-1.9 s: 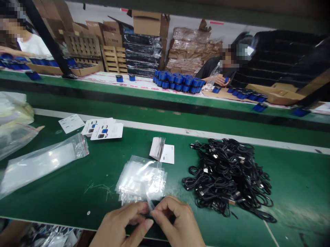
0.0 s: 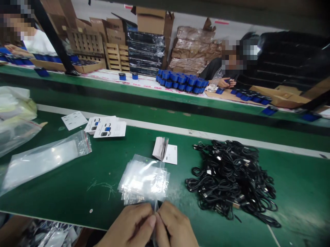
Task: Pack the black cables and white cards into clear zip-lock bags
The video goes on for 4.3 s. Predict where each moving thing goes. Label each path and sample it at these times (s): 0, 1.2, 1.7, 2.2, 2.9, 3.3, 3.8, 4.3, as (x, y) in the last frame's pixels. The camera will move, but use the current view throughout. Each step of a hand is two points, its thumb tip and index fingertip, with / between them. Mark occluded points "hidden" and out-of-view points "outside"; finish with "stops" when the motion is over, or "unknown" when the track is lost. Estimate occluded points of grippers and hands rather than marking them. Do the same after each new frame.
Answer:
clear zip-lock bag: (154, 214) (137, 202) (142, 194) (133, 190) (126, 172) (127, 170) (130, 165) (139, 177)
white printed card: hidden hidden hidden (166, 152) (138, 207) (131, 215) (144, 209) (156, 204)
right hand: (158, 213)/(156, 229) (160, 212)/(160, 236) (158, 195)/(159, 211) (165, 143)/(168, 153) (149, 204)/(145, 213) (141, 212)/(146, 193) unknown

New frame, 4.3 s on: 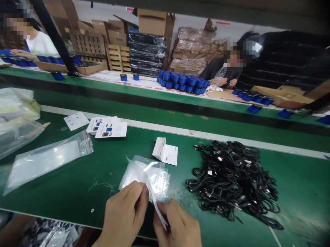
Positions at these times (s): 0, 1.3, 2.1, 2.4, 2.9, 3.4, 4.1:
clear zip-lock bag: (139, 177) (153, 202) (145, 192) (144, 194) (152, 203) (148, 194) (154, 199)
white printed card: (156, 204) hidden (133, 188) (132, 190) (137, 190) (143, 190) (151, 201)
coiled black cable: hidden hidden (198, 193) (188, 192) (163, 206) (161, 202) (153, 196)
left hand: (143, 188)/(143, 202) (154, 198)/(153, 202) (157, 194)/(152, 207) (157, 193)/(151, 207) (153, 193)/(154, 201) (152, 203)/(156, 204) (157, 219)/(167, 225)
right hand: (163, 210)/(155, 213) (188, 194)/(178, 193) (205, 197)/(198, 183) (199, 199)/(187, 186) (171, 206)/(165, 207) (167, 212)/(159, 200) (164, 208)/(164, 202)

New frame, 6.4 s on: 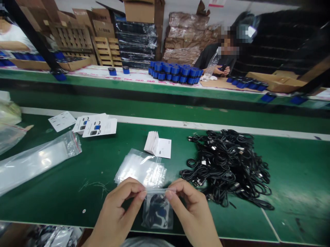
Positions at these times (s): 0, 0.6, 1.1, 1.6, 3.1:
clear zip-lock bag: (157, 209) (157, 210) (155, 213) (154, 215) (151, 220)
white printed card: (157, 212) (158, 215) (155, 226) (153, 228) (152, 228)
coiled black cable: (155, 210) (155, 213) (155, 217) (154, 218) (151, 224)
left hand: (143, 191)/(145, 197) (151, 188)/(150, 202) (155, 195)/(160, 200) (150, 190)/(155, 193) (148, 198)/(146, 208)
right hand: (168, 189)/(169, 199) (166, 189)/(166, 200) (160, 190)/(158, 204) (161, 193)/(156, 201) (157, 198)/(157, 209)

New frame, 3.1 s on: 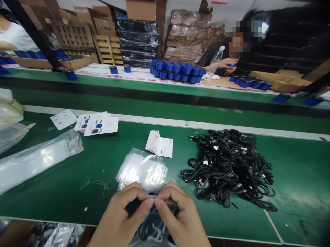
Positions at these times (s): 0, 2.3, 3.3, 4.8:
clear zip-lock bag: hidden (134, 198) (138, 189) (140, 197)
left hand: (150, 197)/(148, 207) (135, 201)/(146, 189) (128, 210)/(124, 197) (138, 200)/(137, 213)
right hand: (159, 198)/(159, 208) (145, 217)/(138, 222) (146, 201)/(151, 213) (151, 198)/(148, 202)

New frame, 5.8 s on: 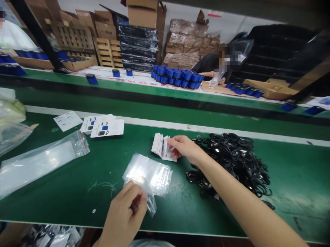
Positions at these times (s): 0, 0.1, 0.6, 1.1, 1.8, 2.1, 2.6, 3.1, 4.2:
clear zip-lock bag: (143, 196) (140, 193) (137, 189) (137, 189) (136, 182) (125, 174) (124, 172) (129, 177) (146, 197)
white printed card: hidden hidden hidden (165, 148) (151, 219) (138, 215) (151, 215) (151, 199) (138, 195)
left hand: (144, 192)/(141, 207) (143, 190)/(138, 205) (144, 188)/(139, 201) (143, 188)/(137, 203) (137, 178)/(135, 193) (125, 175)/(122, 188) (121, 175)/(123, 187) (140, 191)/(141, 200) (154, 194)/(154, 204)
right hand: (167, 139)/(169, 147) (174, 144)/(176, 151) (160, 139)/(170, 150) (163, 141)/(169, 151) (162, 209)/(162, 222) (141, 231)/(152, 188) (158, 218)/(150, 221) (161, 204)/(153, 204) (222, 177)/(210, 173)

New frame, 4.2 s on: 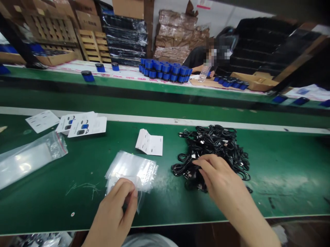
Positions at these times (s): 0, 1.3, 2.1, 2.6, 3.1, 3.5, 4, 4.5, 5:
clear zip-lock bag: (126, 195) (126, 196) (124, 194) (130, 209) (133, 214) (140, 214) (140, 213) (141, 203) (140, 207)
white printed card: (118, 193) hidden hidden (127, 211) (133, 218) (141, 218) (140, 218) stops
coiled black cable: (195, 178) (160, 189) (133, 195) (129, 208) (131, 214) (139, 216) stops
coiled black cable: (181, 167) (163, 172) stops
left hand: (136, 191)/(135, 201) (134, 187)/(132, 199) (128, 204)/(134, 206) (144, 216)/(135, 192) (140, 202)/(135, 215) (132, 193)/(130, 207) (134, 192)/(132, 204) (141, 196)/(147, 193) (140, 189)/(143, 191)
right hand: (202, 168)/(192, 164) (165, 186)/(166, 180) (146, 208)/(137, 192) (143, 206)/(150, 199) (149, 203)/(151, 212) (156, 195)/(156, 208) (152, 192)/(154, 204) (146, 191)/(142, 200) (147, 189)/(144, 199)

